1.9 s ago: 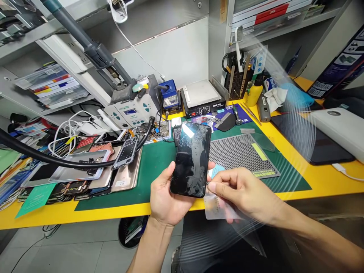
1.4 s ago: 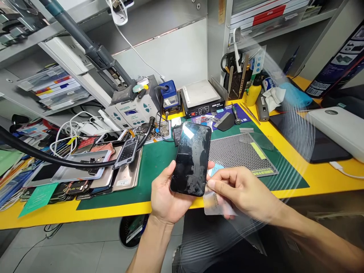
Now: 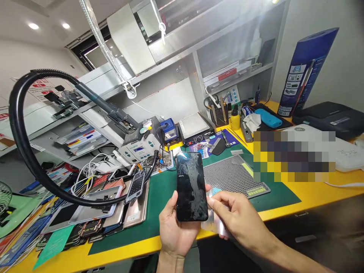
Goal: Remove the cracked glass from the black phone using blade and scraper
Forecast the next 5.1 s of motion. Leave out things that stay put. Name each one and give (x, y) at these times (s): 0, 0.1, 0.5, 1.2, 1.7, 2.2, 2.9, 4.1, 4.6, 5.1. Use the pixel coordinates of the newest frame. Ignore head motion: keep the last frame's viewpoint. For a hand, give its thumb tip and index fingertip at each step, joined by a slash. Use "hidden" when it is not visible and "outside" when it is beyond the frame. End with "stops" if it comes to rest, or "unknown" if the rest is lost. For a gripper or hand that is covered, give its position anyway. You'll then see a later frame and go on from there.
black phone with cracked glass: (191, 187) (191, 188) (187, 188) (185, 181) (186, 178) stops
clear plastic pry card: (216, 221) (216, 222) (216, 226) (208, 214) (207, 208) (207, 207) (207, 207) (210, 206) stops
left hand: (180, 190)/(199, 183) (180, 190)/(199, 183) (176, 190)/(197, 184) (173, 173)/(196, 174) (175, 173)/(194, 171) (175, 174)/(195, 173) (175, 174)/(197, 176) (175, 173)/(198, 178) (175, 173)/(198, 176) (176, 174)/(197, 175)
right hand: (205, 197)/(214, 216) (205, 197)/(214, 216) (203, 203)/(212, 222) (196, 202)/(204, 211) (195, 196)/(204, 207) (195, 196)/(202, 209) (197, 196)/(199, 208) (198, 193)/(203, 205) stops

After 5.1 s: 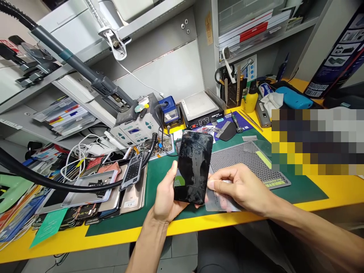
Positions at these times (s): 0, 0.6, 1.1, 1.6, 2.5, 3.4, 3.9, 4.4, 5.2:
black phone with cracked glass: (193, 168) (193, 168) (193, 169) (193, 168) (193, 169) (186, 173) (188, 174) (188, 173) (205, 159)
clear plastic pry card: (221, 199) (222, 200) (222, 200) (221, 199) (223, 198) (217, 203) (210, 213) (208, 215) (238, 207)
left hand: (179, 161)/(205, 163) (180, 161)/(205, 167) (179, 163)/(199, 166) (179, 161)/(206, 169) (179, 161)/(205, 169) (178, 162)/(197, 173) (182, 164)/(204, 171) (183, 166)/(205, 172) (214, 195)/(205, 166)
right hand: (207, 185)/(210, 199) (206, 185)/(214, 197) (208, 185)/(215, 199) (207, 184)/(216, 197) (207, 181)/(215, 195) (200, 183)/(216, 199) (193, 186)/(212, 208) (194, 186)/(204, 204) (216, 186)/(223, 200)

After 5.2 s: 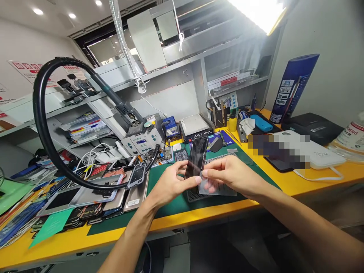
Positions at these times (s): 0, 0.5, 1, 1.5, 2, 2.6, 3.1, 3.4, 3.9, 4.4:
black phone with cracked glass: (197, 159) (195, 158) (194, 161) (195, 161) (194, 164) (192, 165) (192, 168) (197, 165) (203, 177) (196, 169)
clear plastic pry card: (216, 187) (216, 188) (211, 191) (211, 185) (209, 182) (206, 181) (203, 171) (209, 169) (214, 159) (221, 148)
left hand: (202, 180)/(197, 165) (201, 179)/(197, 161) (200, 181)/(199, 163) (200, 191)/(200, 169) (198, 195)/(200, 169) (196, 187)/(200, 174) (204, 169)/(203, 175) (209, 173)/(206, 180) (213, 173)/(212, 178) (192, 164)/(198, 162)
right hand: (203, 173)/(207, 184) (202, 178)/(206, 188) (205, 180)/(207, 192) (198, 175)/(206, 183) (200, 176)/(207, 182) (197, 175)/(201, 179) (194, 170)/(200, 174) (198, 170)/(212, 168) (204, 166)/(215, 164) (217, 143)/(221, 147)

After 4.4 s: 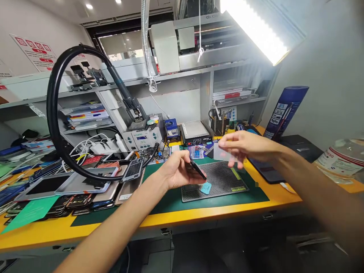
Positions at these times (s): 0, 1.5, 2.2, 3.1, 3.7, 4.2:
black phone with cracked glass: (196, 168) (185, 163) (185, 167) (196, 163) (200, 173) (199, 175)
clear plastic pry card: (221, 152) (208, 183) (209, 186) (223, 171) (231, 182) (230, 182)
left hand: (193, 164)/(198, 163) (194, 170)/(191, 171) (195, 173)/(192, 175) (193, 179)/(193, 154) (193, 182)/(196, 162) (193, 184)/(195, 163)
right hand: (218, 148)/(220, 152) (211, 181)/(206, 180) (210, 185)/(207, 187) (213, 169)/(215, 174) (220, 183)/(225, 189) (219, 185)/(225, 191)

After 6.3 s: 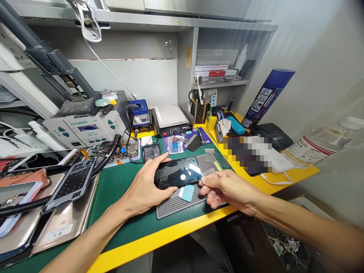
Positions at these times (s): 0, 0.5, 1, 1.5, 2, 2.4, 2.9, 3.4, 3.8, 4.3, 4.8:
black phone with cracked glass: (178, 173) (179, 172) (177, 175) (177, 173) (178, 172) (176, 171) (176, 169) (178, 168) (184, 176) (185, 187) (186, 167)
clear plastic pry card: (213, 184) (213, 187) (213, 188) (213, 188) (212, 187) (213, 181) (218, 181) (213, 188) (214, 192) (214, 197) (215, 203)
left hand: (173, 185)/(170, 153) (174, 184)/(169, 152) (172, 187)/(168, 152) (173, 186)/(167, 152) (173, 185)/(166, 152) (173, 185)/(166, 151) (172, 183)/(164, 149) (169, 180)/(169, 151) (173, 178)/(176, 162) (173, 183)/(177, 176) (169, 163)/(186, 158)

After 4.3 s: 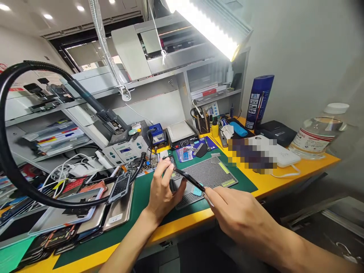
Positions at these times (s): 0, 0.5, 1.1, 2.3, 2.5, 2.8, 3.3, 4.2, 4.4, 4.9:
black phone with cracked glass: (187, 177) (188, 166) (190, 157) (182, 149) (182, 150) (180, 161) (180, 168) (177, 154) (179, 158) (182, 153)
clear plastic pry card: (212, 186) (212, 190) (206, 184) (194, 181) (195, 184) (190, 196) (189, 197) (193, 191) (193, 191) hidden
left hand: (182, 179)/(176, 167) (178, 166)/(184, 158) (182, 157)/(185, 143) (188, 156)/(189, 151) (186, 157)/(188, 155) (183, 165)/(184, 166) (182, 168)/(181, 169) (188, 170)/(181, 157) (187, 172)/(180, 157) (189, 169)/(178, 150)
right hand: (215, 201)/(210, 206) (202, 184)/(197, 161) (198, 159)/(191, 152) (188, 159)/(184, 152) (187, 159)/(184, 155) (183, 166)/(182, 166) (181, 169)/(180, 170) (187, 174)/(181, 174) (185, 176)/(178, 173) (182, 186)/(180, 184)

